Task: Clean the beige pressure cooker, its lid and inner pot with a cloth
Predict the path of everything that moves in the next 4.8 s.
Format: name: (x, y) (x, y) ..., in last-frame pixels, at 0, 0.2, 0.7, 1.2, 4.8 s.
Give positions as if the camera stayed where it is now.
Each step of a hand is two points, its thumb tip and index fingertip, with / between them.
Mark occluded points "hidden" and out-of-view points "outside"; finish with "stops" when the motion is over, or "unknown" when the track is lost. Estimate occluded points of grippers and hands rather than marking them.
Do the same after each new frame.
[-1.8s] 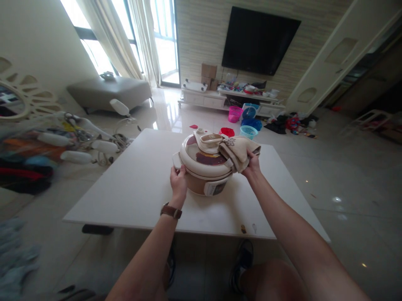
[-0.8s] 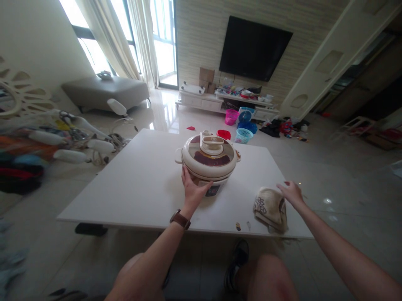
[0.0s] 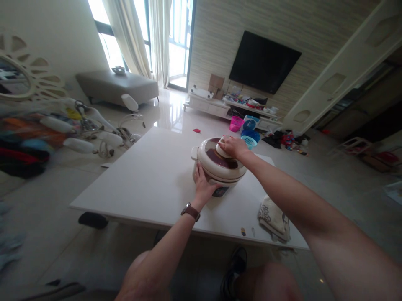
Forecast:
beige pressure cooker body: (218, 174) (217, 173) (215, 171) (204, 166) (206, 152)
pressure cooker lid: (222, 159) (222, 158) (218, 155) (209, 151) (232, 197)
beige patterned cloth: (274, 219) (274, 219) (274, 219) (274, 219) (274, 208)
left hand: (221, 185)/(199, 161) (218, 182)/(200, 160) (210, 177)/(197, 160) (212, 179)/(196, 170) (215, 191)/(212, 184)
right hand: (218, 143)/(224, 141) (218, 140)/(226, 140) (214, 137)/(223, 138) (205, 134)/(213, 134) (275, 207)/(279, 207)

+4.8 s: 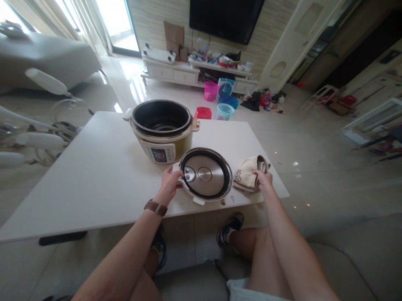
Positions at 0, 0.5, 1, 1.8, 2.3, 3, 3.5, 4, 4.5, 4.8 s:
beige patterned cloth: (251, 173) (208, 171) (217, 163) (212, 163) (204, 166) (211, 165) (212, 167) (212, 164) (204, 172) (218, 164)
left hand: (184, 174)/(181, 167) (185, 177)/(182, 169) (183, 175)/(181, 169) (186, 175)/(184, 165) (186, 176)/(185, 165) (185, 174)/(184, 164) (186, 173)/(185, 164) (188, 171)/(185, 163) (186, 166)/(185, 164) (187, 167)/(186, 163)
right hand: (252, 172)/(256, 170) (209, 182)/(203, 173) (216, 162)/(213, 159) (204, 179)/(202, 164) (202, 182)/(195, 167) (214, 175)/(206, 166) (210, 181)/(205, 174) (213, 174)/(209, 163) (199, 178)/(192, 173) (219, 167)/(213, 158)

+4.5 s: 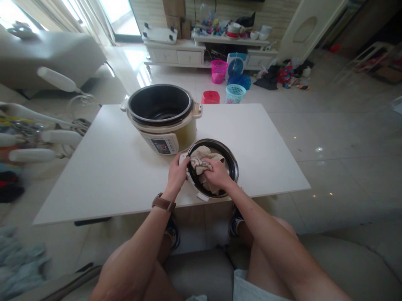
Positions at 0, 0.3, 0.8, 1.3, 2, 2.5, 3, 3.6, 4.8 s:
beige patterned cloth: (207, 165) (221, 155) (214, 155) (212, 171) (220, 162) (220, 149) (209, 160) stops
right hand: (204, 170)/(197, 164) (226, 158)/(219, 148) (215, 167)/(204, 156) (214, 171)/(210, 173) (216, 169)/(210, 166) (220, 161)/(215, 149) (207, 175)/(199, 165) stops

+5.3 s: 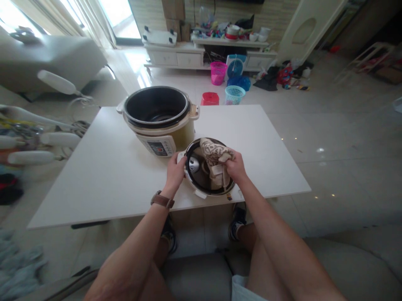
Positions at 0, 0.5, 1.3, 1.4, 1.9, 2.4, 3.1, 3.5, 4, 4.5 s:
beige patterned cloth: (216, 159) (206, 159) (205, 158) (205, 158) (205, 157) (211, 155) (212, 157) (213, 164) (208, 160) (211, 162)
right hand: (221, 161)/(215, 160) (209, 176)/(197, 161) (206, 177)/(197, 161) (206, 177)/(197, 161) (205, 177)/(197, 161) (214, 171)/(208, 161) (217, 171)/(207, 163) (216, 165)/(210, 160) (205, 175)/(197, 163) (216, 169)/(208, 164)

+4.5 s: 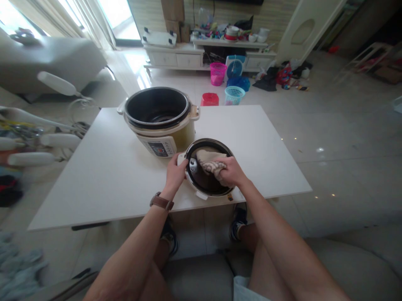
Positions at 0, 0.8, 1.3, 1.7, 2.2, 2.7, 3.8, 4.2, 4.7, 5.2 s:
beige patterned cloth: (212, 162) (213, 155) (218, 159) (222, 158) (213, 156) (213, 156) (213, 152) (220, 155) (214, 173) (219, 148)
right hand: (217, 169)/(209, 164) (214, 171)/(202, 158) (216, 172)/(210, 163) (226, 160)/(220, 153) (214, 173)/(204, 160) (213, 173)/(204, 160) (216, 170)/(206, 155) (219, 168)/(214, 161) (211, 173)/(208, 172) (217, 161)/(214, 150)

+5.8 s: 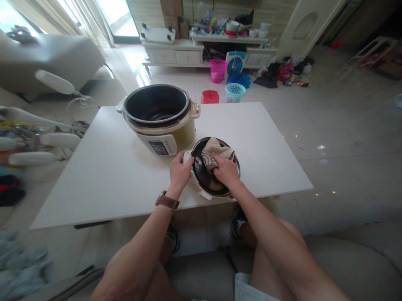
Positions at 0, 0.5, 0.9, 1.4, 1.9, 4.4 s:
pressure cooker lid: (214, 167) (214, 168) (214, 168) (213, 168) (211, 167) (203, 167)
beige patterned cloth: (216, 153) (217, 154) (213, 170) (212, 153) (209, 168) (220, 159)
left hand: (192, 158)/(191, 152) (192, 159)/(192, 153) (191, 157)/(191, 153) (191, 158)/(191, 153) (185, 158)/(186, 155) (185, 163)/(180, 163)
right hand: (214, 168)/(207, 155) (216, 167)/(208, 156) (213, 172)/(208, 172) (212, 171)/(204, 157) (219, 182)/(208, 181) (224, 156)/(223, 154)

